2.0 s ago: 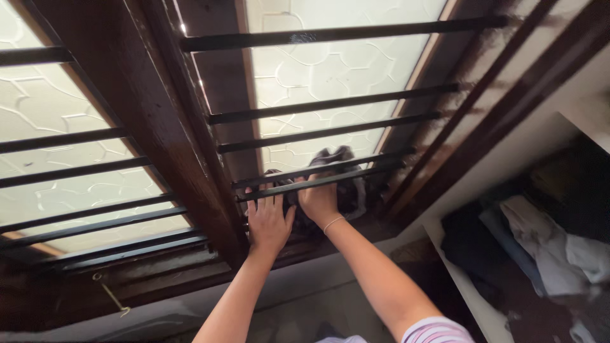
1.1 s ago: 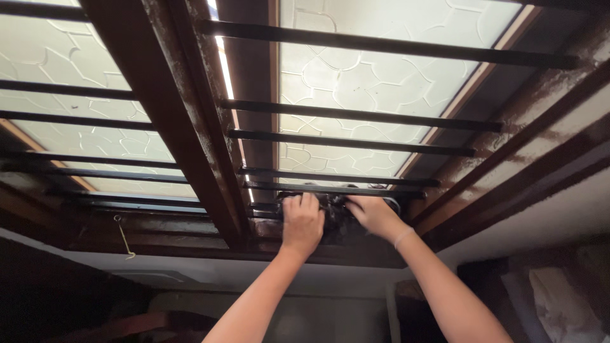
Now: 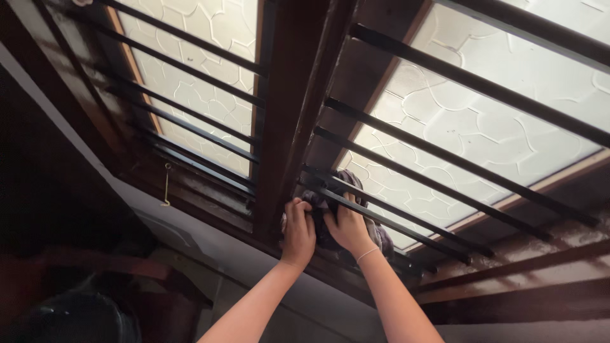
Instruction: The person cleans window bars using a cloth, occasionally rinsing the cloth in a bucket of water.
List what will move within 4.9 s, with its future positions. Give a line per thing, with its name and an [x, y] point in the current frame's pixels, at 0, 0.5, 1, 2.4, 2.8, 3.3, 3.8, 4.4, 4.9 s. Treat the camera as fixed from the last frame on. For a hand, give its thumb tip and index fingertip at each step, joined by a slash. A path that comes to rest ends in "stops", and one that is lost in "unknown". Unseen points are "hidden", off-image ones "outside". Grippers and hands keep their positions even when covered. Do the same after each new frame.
dark purple patterned cloth: [332, 212] [335, 242] [388, 248] [342, 215] [341, 213] [343, 211] [323, 196] [350, 212] [347, 218]
left hand: [308, 214]/[308, 206] [315, 216]/[315, 197] [385, 248]/[385, 233] [327, 222]/[331, 212] [330, 232]/[323, 214] [323, 221]/[323, 215] [341, 214]/[351, 194] [347, 227]/[360, 207] [332, 223]/[334, 197]
right hand: [327, 213]/[335, 194] [322, 208]/[319, 199] [392, 238]/[395, 248] [325, 198]/[320, 193] [328, 195]/[325, 186] [350, 211]/[348, 200] [328, 210]/[323, 196] [355, 209]/[360, 210] [335, 211]/[335, 213]

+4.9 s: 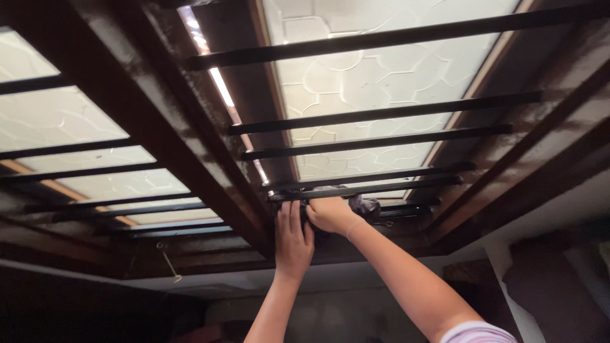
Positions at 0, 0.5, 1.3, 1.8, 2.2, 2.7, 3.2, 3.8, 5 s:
dark purple patterned cloth: [322, 208] [338, 225] [347, 214] [426, 192] [422, 198] [357, 215] [348, 218] [383, 216] [349, 221]
left hand: [307, 223]/[295, 200] [319, 217]/[301, 195] [326, 210]/[313, 197] [421, 211]/[425, 190] [414, 207]/[409, 188] [340, 202]/[327, 189] [332, 217]/[321, 199] [367, 211]/[367, 193] [330, 217]/[326, 200]
right hand: [310, 206]/[313, 206] [346, 207]/[356, 208] [348, 196]/[354, 199] [414, 208]/[417, 195] [417, 211]/[429, 214] [348, 208]/[367, 206] [340, 225]/[351, 212] [376, 229]/[379, 207] [345, 214]/[356, 194]

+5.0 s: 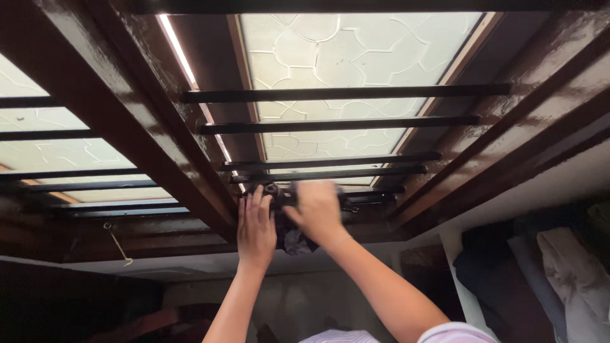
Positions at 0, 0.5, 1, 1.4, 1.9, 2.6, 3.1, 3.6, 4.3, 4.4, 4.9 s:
dark purple patterned cloth: [291, 217] [321, 215] [348, 213] [274, 208] [297, 227] [333, 233] [276, 236] [273, 238] [270, 237] [275, 233] [312, 226]
left hand: [271, 213]/[267, 195] [316, 213]/[312, 192] [334, 208]/[338, 189] [260, 213]/[251, 193] [304, 261]/[287, 232] [317, 221]/[314, 223] [252, 229]/[252, 229] [253, 229]/[253, 228] [258, 229]/[251, 222] [270, 227]/[257, 215] [290, 225]/[282, 219]
right hand: [287, 210]/[300, 189] [330, 208]/[325, 192] [363, 211]/[358, 189] [284, 212]/[268, 191] [325, 256]/[313, 251] [353, 229]/[350, 221] [277, 215]/[281, 197] [278, 219]/[274, 206] [267, 215]/[277, 199] [274, 213]/[287, 204] [339, 206]/[359, 195]

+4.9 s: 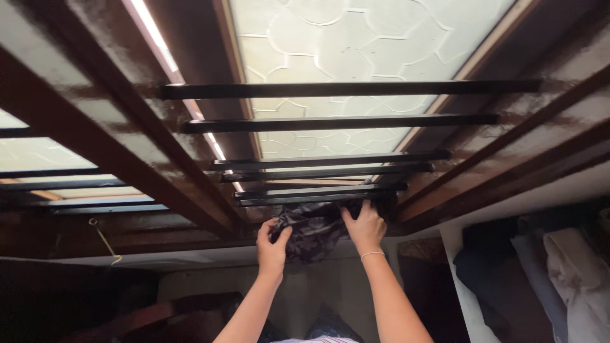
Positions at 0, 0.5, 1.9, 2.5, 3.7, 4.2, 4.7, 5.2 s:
dark purple patterned cloth: [313, 229] [313, 237] [198, 308] outside outside outside outside outside
left hand: [289, 228]/[280, 220] [291, 230]/[284, 226] [125, 316]/[138, 303] outside outside outside outside outside
right hand: [342, 208]/[364, 196] [342, 219]/[362, 205] [250, 296]/[249, 280] outside outside outside outside outside

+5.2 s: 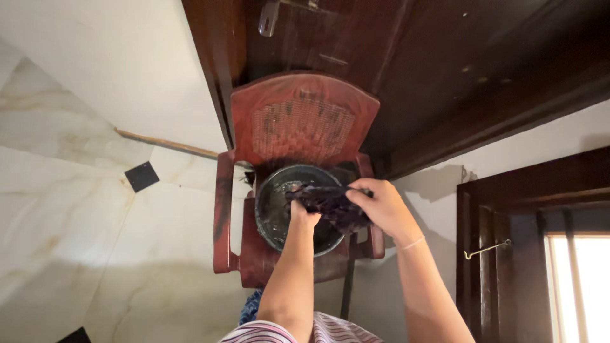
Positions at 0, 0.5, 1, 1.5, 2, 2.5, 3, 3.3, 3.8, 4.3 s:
dark purple patterned cloth: [332, 205] [332, 205] [333, 208] [336, 211] [337, 200] [331, 204] [337, 208] [341, 205] [355, 242] [333, 233]
left hand: [299, 186]/[314, 177] [314, 206]/[321, 200] [310, 205]/[330, 192] [322, 206]/[333, 209] [328, 220]/[323, 197] [328, 211]/[302, 185] [324, 188]/[328, 186] [349, 206]/[349, 185] [369, 264]/[376, 257] [364, 264]/[365, 261]
right hand: [350, 194]/[351, 190] [377, 181]/[371, 173] [332, 195]/[322, 189] [332, 178]/[327, 184] [324, 181]/[324, 180] [329, 193]/[331, 189] [361, 197]/[351, 194] [346, 195]/[336, 195] [327, 217]/[318, 219] [323, 231]/[324, 229]

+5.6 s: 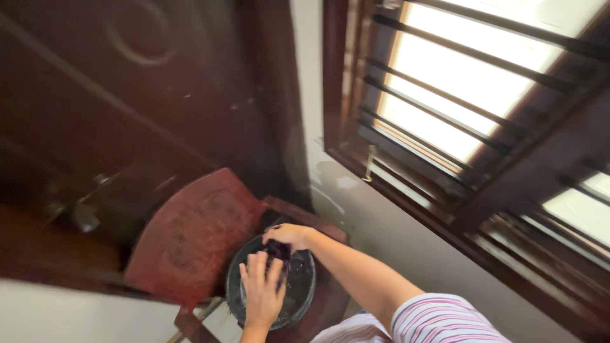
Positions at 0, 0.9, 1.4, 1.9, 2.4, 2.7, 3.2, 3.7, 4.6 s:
dark purple patterned cloth: [277, 255] [490, 308] outside [598, 197] [523, 206] [595, 247] [595, 232] [488, 172] [515, 185]
left hand: [283, 279]/[277, 260] [471, 257]/[475, 264] [562, 266]/[570, 262] [576, 199]/[600, 163] [517, 203]/[537, 175] [589, 237]/outside [559, 224]/[591, 206] [495, 196]/[506, 169] [519, 173]/[538, 145]
right hand: [265, 239]/[262, 242] [545, 305]/[539, 299] outside [591, 213]/[609, 190] [531, 192]/[535, 181] [603, 236]/[608, 229] outside [511, 184]/[525, 163] [518, 165]/[528, 152]

